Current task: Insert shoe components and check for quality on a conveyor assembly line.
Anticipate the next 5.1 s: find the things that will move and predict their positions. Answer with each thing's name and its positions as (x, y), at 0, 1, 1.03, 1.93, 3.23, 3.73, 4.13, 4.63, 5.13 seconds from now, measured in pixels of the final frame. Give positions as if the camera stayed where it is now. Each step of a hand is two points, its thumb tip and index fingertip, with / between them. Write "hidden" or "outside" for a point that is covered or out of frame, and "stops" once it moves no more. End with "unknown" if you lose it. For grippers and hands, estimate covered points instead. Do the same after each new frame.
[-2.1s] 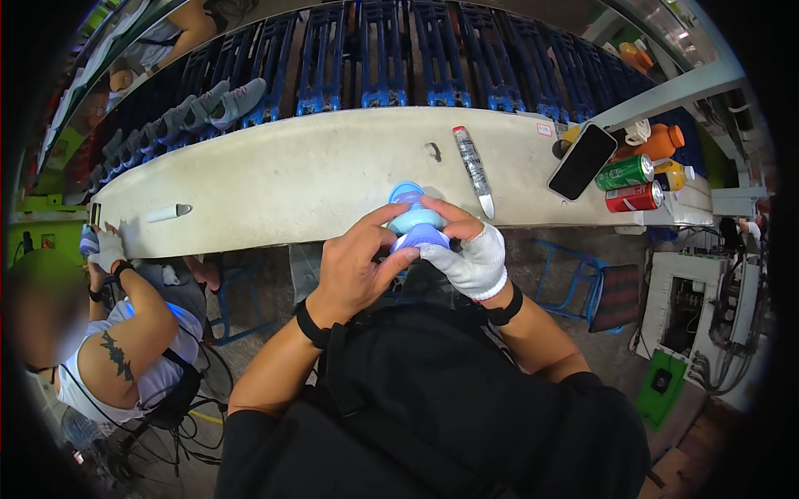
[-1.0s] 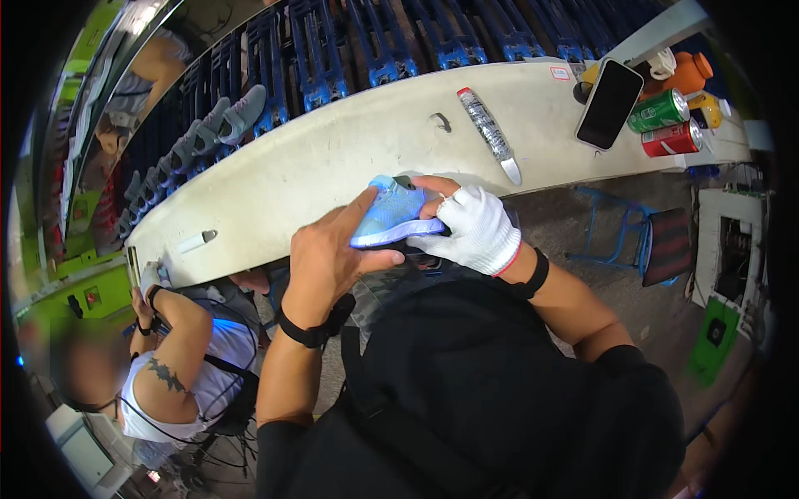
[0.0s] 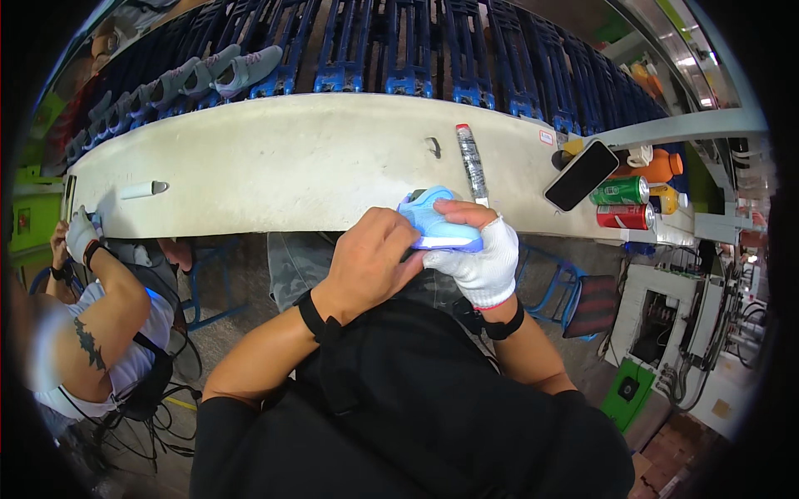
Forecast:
light blue sneaker with purple sole: (438, 222) (400, 225) (395, 220) (416, 174) (396, 212) (467, 197) hidden hidden hidden
light blue sneaker upper: (247, 71) (247, 71) (247, 71) (247, 71) (247, 71) (266, 65) (270, 188) (297, 175) (317, 237)
left hand: (414, 255)/(414, 235) (378, 250)/(387, 193) (374, 251)/(383, 190) (401, 208)/(388, 156) (365, 248)/(328, 132) (274, 77)/(257, 58) (274, 191)/(262, 164) (312, 181)/(318, 143) (311, 244)/(312, 220)
right hand: (416, 263)/(448, 215) (445, 193)/(430, 181) (419, 196)/(412, 176) (442, 127)/(408, 126) (390, 277)/(429, 197) (457, 230)/(520, 164) unknown

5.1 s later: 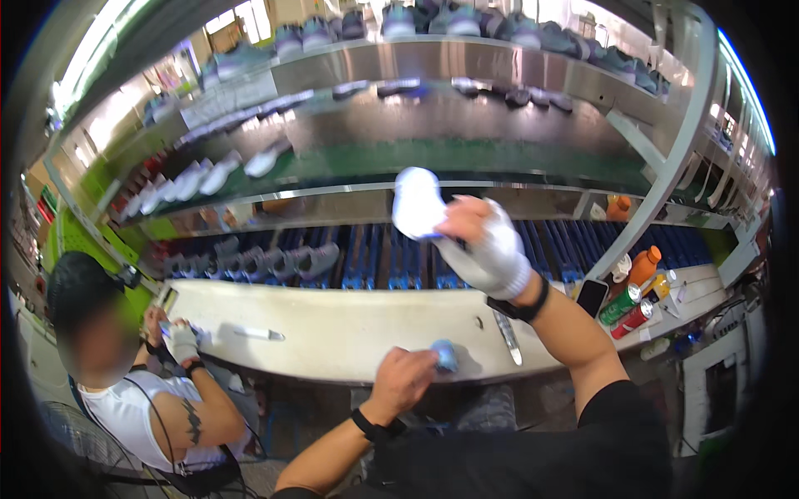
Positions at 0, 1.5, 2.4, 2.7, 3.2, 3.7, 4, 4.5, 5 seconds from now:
light blue sneaker upper: (442, 358) (428, 360) (405, 374) (413, 375) (463, 361) (462, 363) (456, 365) (423, 341) (458, 333)
white and purple shoe sole: (418, 203) (432, 372) (419, 382) (421, 385) (468, 372) (467, 377) (460, 381) (433, 337) (466, 326)
left hand: (431, 370)/(436, 352) (433, 387)/(420, 348) (407, 392)/(379, 345) (405, 405)/(404, 355) (455, 388)/(450, 372) (455, 394)/(451, 378) (428, 392)/(438, 360) (439, 362)/(423, 326) (464, 347)/(450, 316)
right hand: (443, 239)/(441, 230) (426, 392)/(446, 380) (420, 394)/(429, 380) (426, 395)/(439, 381) (452, 397)/(466, 356) (461, 399)/(472, 367) (503, 344)/(493, 345) (422, 343)/(427, 316) (474, 308)/(464, 300)

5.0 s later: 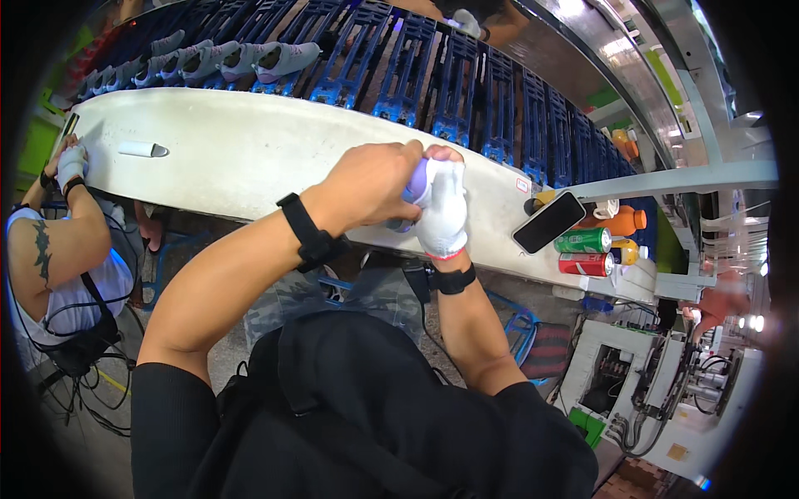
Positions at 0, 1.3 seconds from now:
light blue sneaker upper: (412, 190) (349, 242)
white and purple shoe sole: (426, 185) (337, 268)
left hand: (411, 209)/(406, 164) (336, 289)/(348, 211)
right hand: (442, 166)/(431, 151) (354, 271)/(357, 248)

